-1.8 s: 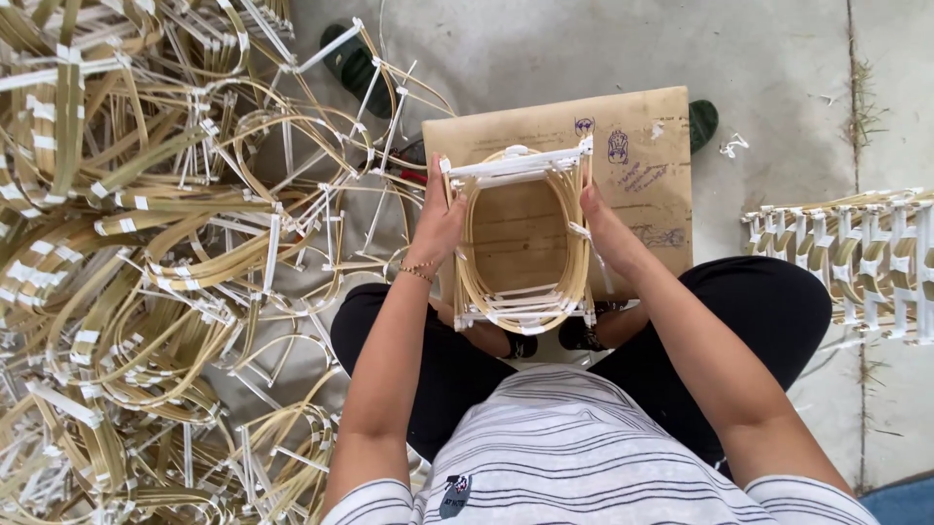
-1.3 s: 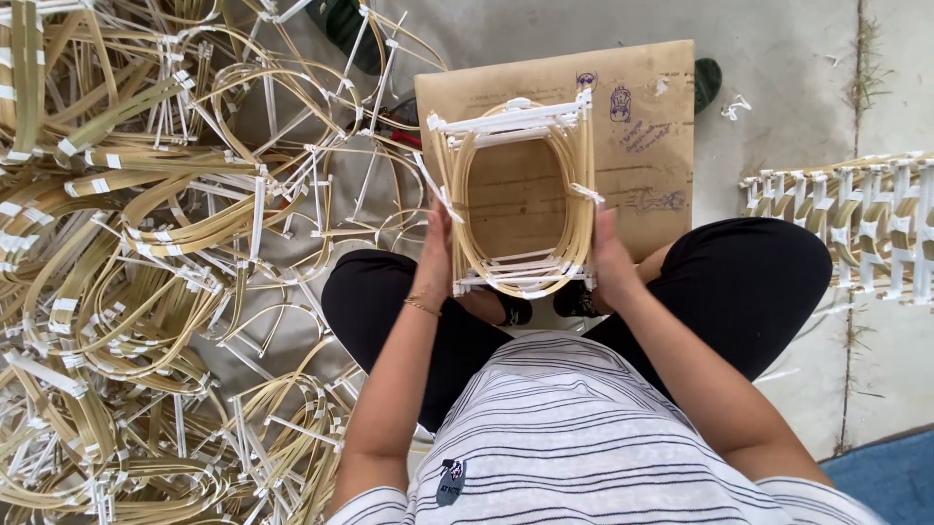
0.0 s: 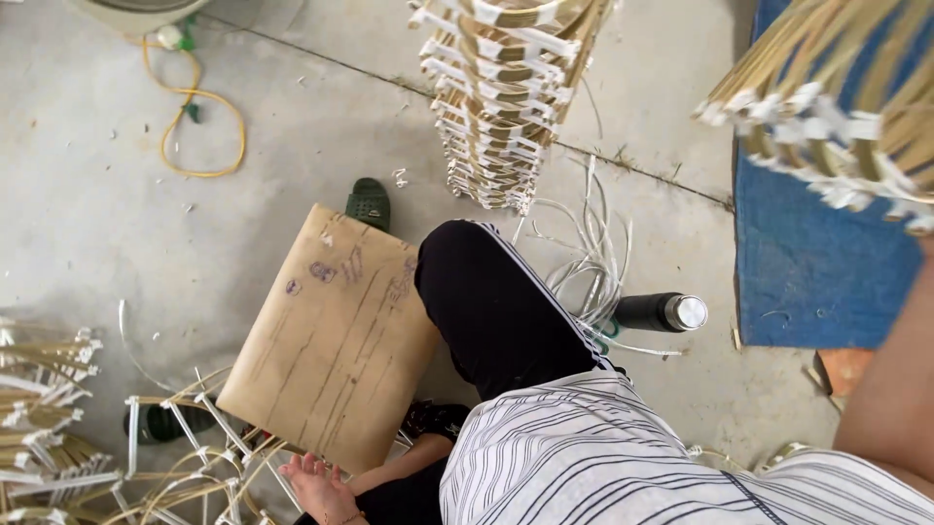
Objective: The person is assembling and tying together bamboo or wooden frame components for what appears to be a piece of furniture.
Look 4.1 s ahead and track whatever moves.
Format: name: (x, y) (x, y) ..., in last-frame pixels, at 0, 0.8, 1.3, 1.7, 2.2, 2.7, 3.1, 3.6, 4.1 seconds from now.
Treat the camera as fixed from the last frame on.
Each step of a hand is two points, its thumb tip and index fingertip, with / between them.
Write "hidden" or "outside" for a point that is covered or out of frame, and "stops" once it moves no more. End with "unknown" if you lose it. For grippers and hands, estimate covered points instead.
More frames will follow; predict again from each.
tied bundle of bamboo frames: (832, 109) (608, 169) hidden hidden hidden (596, 160) stops
U-shaped bamboo frame with white crossbar: hidden hidden hidden outside outside (200, 500) (305, 422) (323, 337) (312, 336)
left hand: (282, 469)/(299, 454) (309, 471)/(306, 466) outside (362, 513)/(369, 510) outside outside (225, 455)/(236, 435) outside (382, 475)/(406, 484)
right hand: (927, 132)/(933, 100) (633, 187)/(662, 188) (430, 281)/(424, 281) (386, 378)/(371, 376) (404, 397)/(386, 391) (263, 395)/(252, 410) (319, 368)/(324, 388) (349, 306)/(341, 267) (322, 303)/(298, 278)

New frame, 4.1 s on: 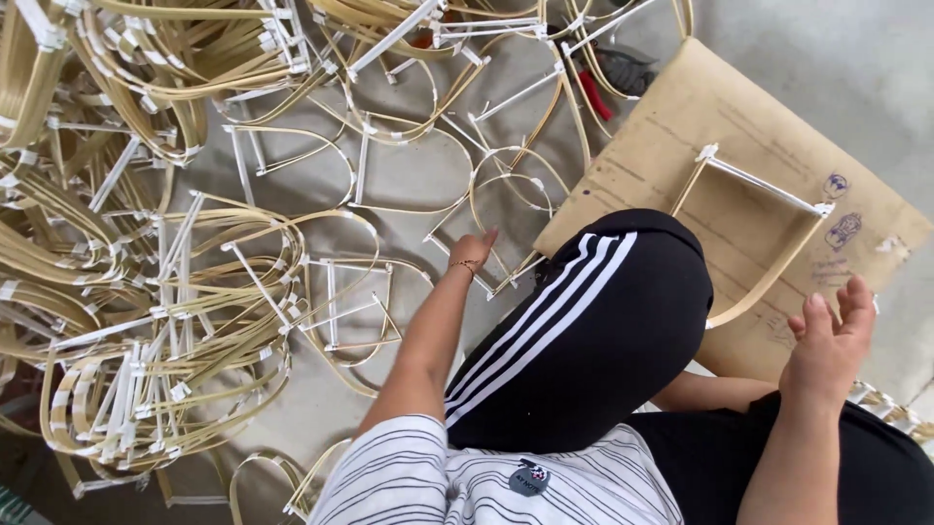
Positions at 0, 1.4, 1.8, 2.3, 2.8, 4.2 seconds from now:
U-shaped bamboo frame with white crossbar: (499, 219) (732, 237) (742, 244) (745, 262) stops
left hand: (502, 238)/(481, 254) (675, 228)/(685, 185) (674, 220)/(702, 180) (732, 146)/(734, 117) (519, 154)/(518, 147) (654, 424)/(623, 364)
right hand: (814, 301)/(854, 280) (776, 302)/(810, 283) (754, 319)/(783, 296) (778, 329)/(825, 299) outside (931, 370)/(866, 335)

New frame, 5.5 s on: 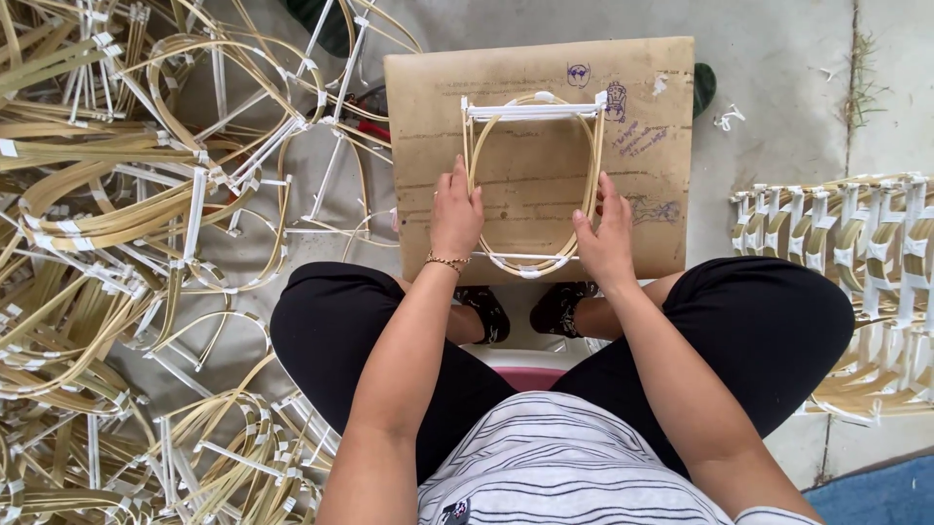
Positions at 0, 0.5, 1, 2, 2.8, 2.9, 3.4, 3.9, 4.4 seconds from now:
U-shaped bamboo frame with white crossbar: (533, 182) (550, 166) (550, 166) (550, 166) hidden hidden hidden hidden hidden
U-shaped bamboo frame with white crossbar: hidden hidden (347, 404) (526, 176) (559, 178) (557, 177) (543, 188) stops
U-shaped bamboo frame with white crossbar: hidden hidden hidden hidden hidden hidden (357, 421) (349, 368) (242, 360)
left hand: (477, 191)/(457, 156) (397, 175)/(344, 128) (363, 360)/(354, 355) (450, 231)/(419, 184) (496, 206)/(485, 175) (497, 205)/(484, 172) (295, 369)/(276, 368) (345, 374)/(353, 376) (118, 369)/(221, 357)
right hand: (577, 215)/(604, 173) (601, 190)/(625, 152) (618, 198)/(625, 167) (639, 193)/(607, 196) (614, 207)/(625, 172) (613, 207)/(624, 172) (655, 174)/(652, 176) (583, 205)/(582, 182) (498, 243)/(468, 198)

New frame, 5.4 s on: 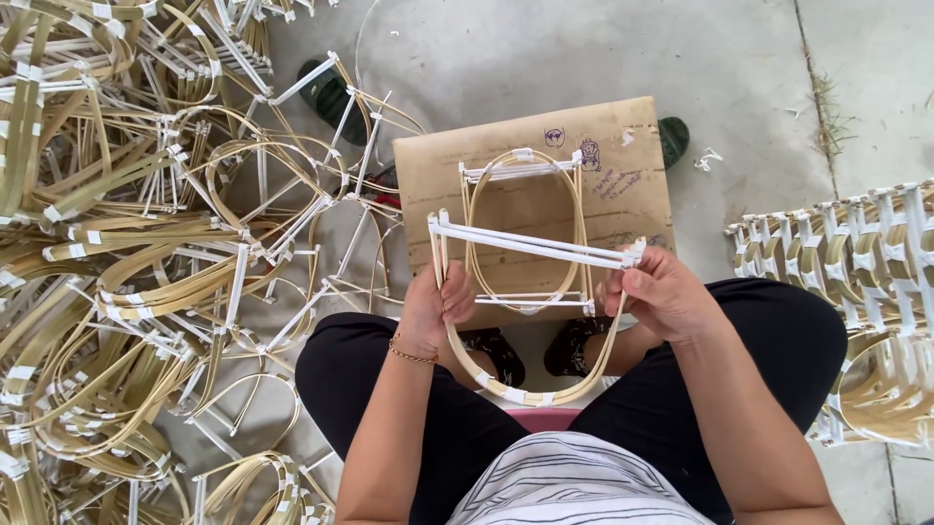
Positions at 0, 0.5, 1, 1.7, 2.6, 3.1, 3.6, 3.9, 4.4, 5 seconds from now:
U-shaped bamboo frame with white crossbar: (531, 309) (521, 222) (521, 217) (508, 239) stops
U-shaped bamboo frame with white crossbar: hidden hidden hidden hidden (301, 359) (301, 359) (301, 359) (301, 359) (301, 359) (214, 313)
left hand: (444, 251)/(438, 294) (457, 200)/(428, 174) (465, 216)/(447, 184) (300, 332)/(310, 325) (384, 346)/(410, 337) (381, 337)/(402, 322) (376, 336)/(390, 315) (388, 337)/(412, 332) (362, 372)/(355, 361) (164, 339)/(153, 321)
right hand: (636, 276)/(625, 290) (570, 243)/(604, 189) (579, 217)/(594, 178) (604, 208)/(614, 174) (638, 206)/(639, 180) (604, 205)/(609, 180) (609, 204)/(607, 181) (583, 212)/(586, 185) (608, 203)/(603, 191) (567, 245)/(555, 222)

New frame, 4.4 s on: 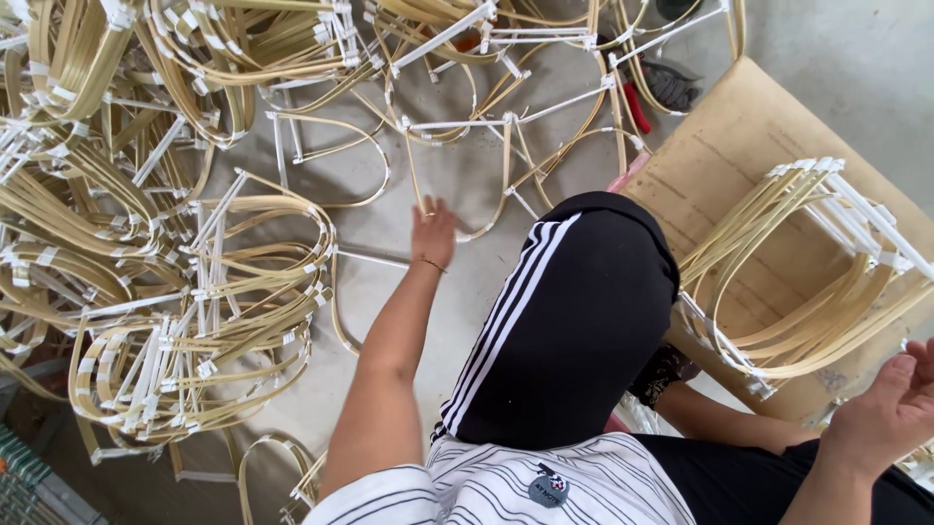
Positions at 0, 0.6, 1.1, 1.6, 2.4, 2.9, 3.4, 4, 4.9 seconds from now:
U-shaped bamboo frame with white crossbar: (458, 175) (572, 98) (754, 230) (733, 269) (632, 276) (574, 259) (786, 231) (824, 223) (838, 273)
left hand: (448, 226)/(449, 211) (547, 81)/(543, 47) (681, 161)/(700, 142) (673, 183)/(678, 189) (616, 184)/(627, 152) (561, 174)/(564, 139) (629, 214)/(660, 239) (784, 311)/(780, 318) (738, 257)/(726, 305)
right hand: (906, 360)/(910, 345) (855, 361)/(872, 335) (788, 356)/(798, 311) (760, 390)/(812, 349) (639, 412)/(680, 363) (587, 395)/(585, 368) (917, 346)/(839, 313) (698, 372)/(716, 358) (851, 346)/(923, 298)

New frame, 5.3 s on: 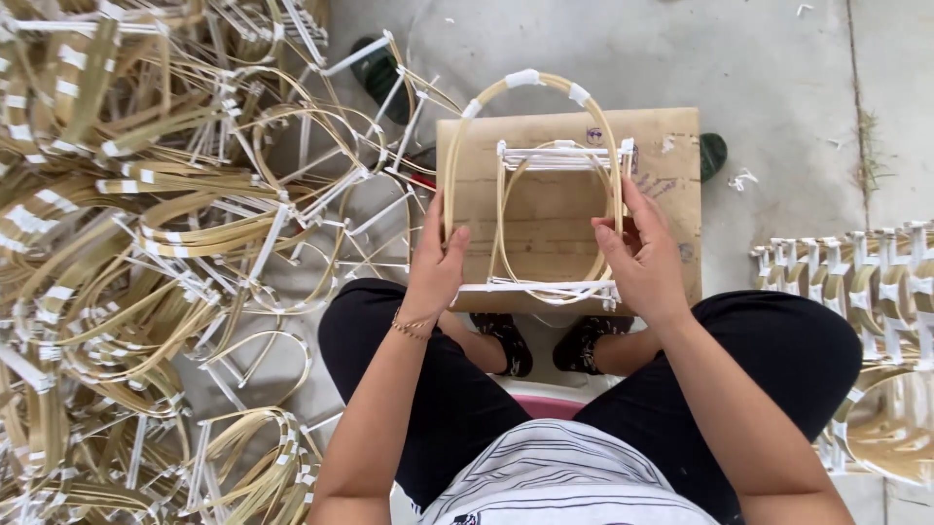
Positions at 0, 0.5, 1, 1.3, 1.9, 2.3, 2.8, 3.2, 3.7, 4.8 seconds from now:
U-shaped bamboo frame with white crossbar: (533, 190) (550, 214) (563, 222) (563, 222) (563, 222) (563, 222) (563, 222) (563, 222) hidden hidden
U-shaped bamboo frame with white crossbar: hidden hidden hidden hidden (424, 295) (377, 275) (488, 247) (582, 196) (568, 205) (552, 207)
left hand: (467, 232)/(452, 194) (486, 235)/(479, 199) (440, 205)/(408, 170) (324, 276)/(320, 270) (422, 347)/(420, 336) (373, 322)/(371, 324) (452, 289)/(402, 246) (516, 234)/(490, 185) (505, 233)/(491, 191) (300, 416)/(267, 423)
right hand: (602, 233)/(622, 178) (604, 244)/(619, 212) (624, 237)/(643, 202) (642, 233)/(655, 205) (653, 239)/(658, 222) (650, 246)/(647, 234) (525, 287)/(523, 237) (631, 231)/(660, 193) (612, 239)/(647, 198) unknown

